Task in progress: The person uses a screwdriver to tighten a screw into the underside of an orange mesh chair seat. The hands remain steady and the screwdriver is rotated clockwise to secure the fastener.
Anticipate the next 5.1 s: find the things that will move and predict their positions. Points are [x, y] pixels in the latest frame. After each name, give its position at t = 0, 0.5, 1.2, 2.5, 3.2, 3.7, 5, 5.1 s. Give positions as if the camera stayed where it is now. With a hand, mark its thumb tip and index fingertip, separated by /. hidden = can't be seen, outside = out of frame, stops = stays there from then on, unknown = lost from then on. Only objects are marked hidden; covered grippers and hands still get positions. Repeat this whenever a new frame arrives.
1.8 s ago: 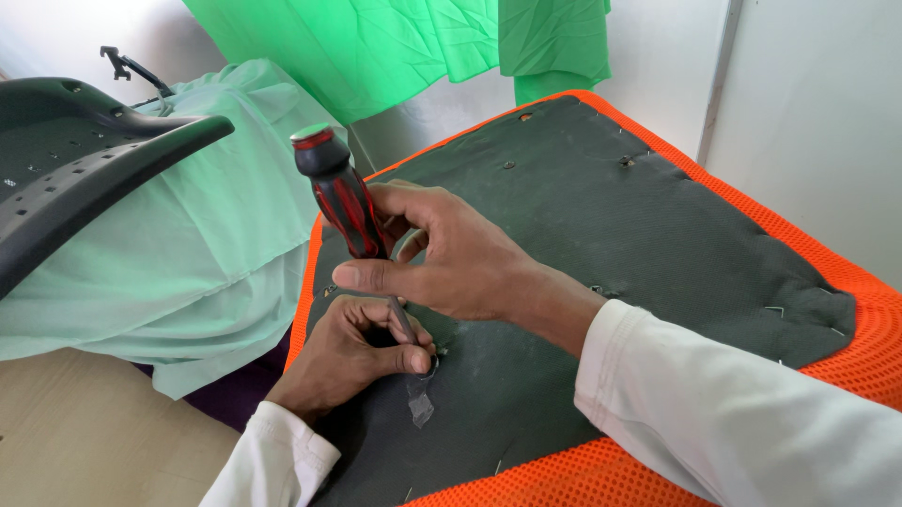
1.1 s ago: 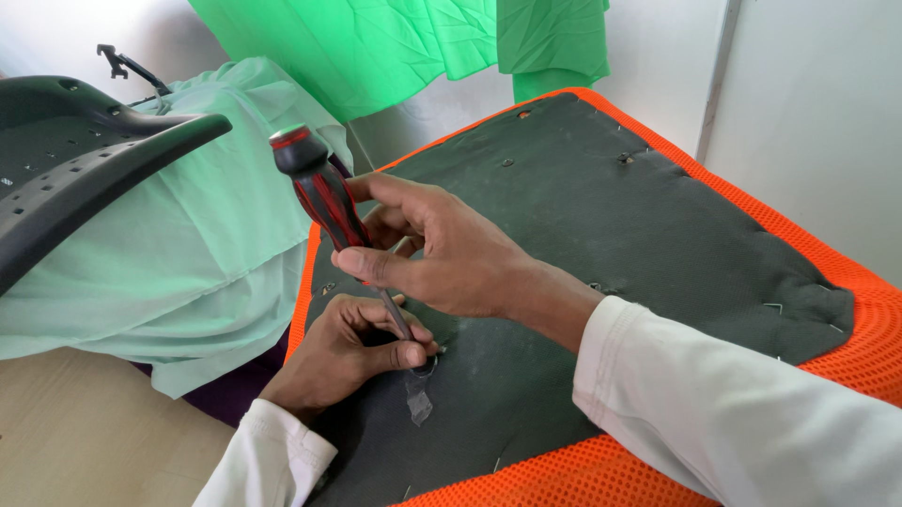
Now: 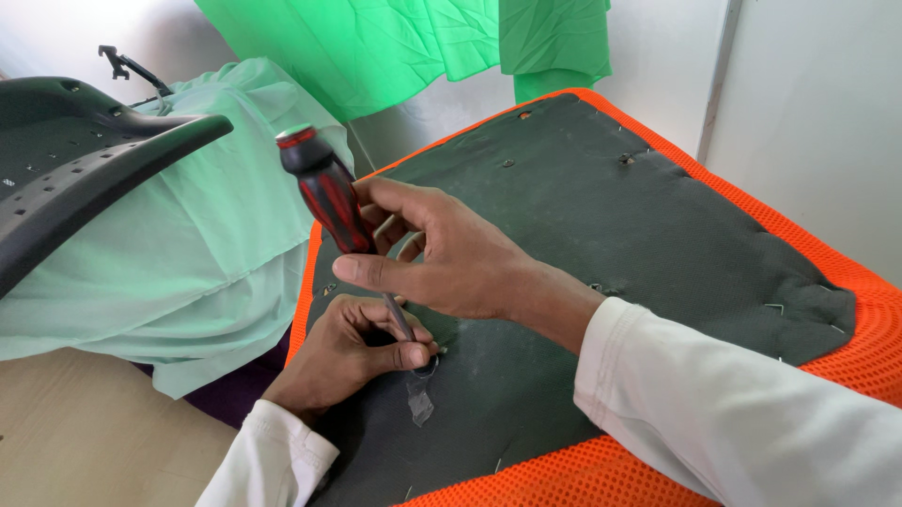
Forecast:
right hand: [336, 273]/[333, 214] [342, 273]/[343, 231] [347, 266]/[333, 209] [341, 281]/[332, 231] [346, 261]/[330, 216] [350, 255]/[330, 214] [348, 268]/[329, 215] [347, 258]/[323, 212]

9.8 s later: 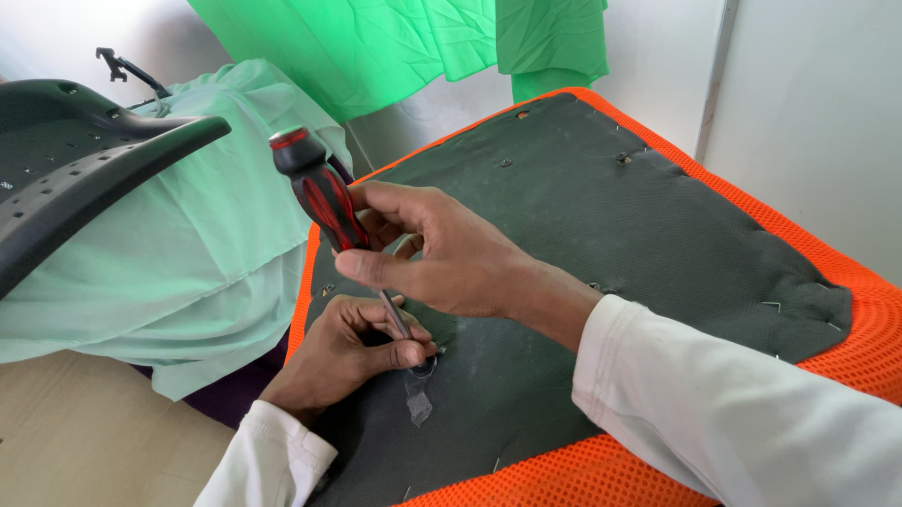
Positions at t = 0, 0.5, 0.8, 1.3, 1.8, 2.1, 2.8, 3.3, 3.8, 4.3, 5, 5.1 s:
right hand: [346, 265]/[334, 218] [342, 273]/[341, 223] [345, 269]/[330, 199] [345, 259]/[327, 198] [350, 246]/[333, 179] [351, 245]/[331, 184] [339, 270]/[332, 223] [339, 279]/[329, 225] [341, 280]/[332, 235] [343, 276]/[327, 225] [344, 276]/[333, 224] [342, 266]/[331, 222]

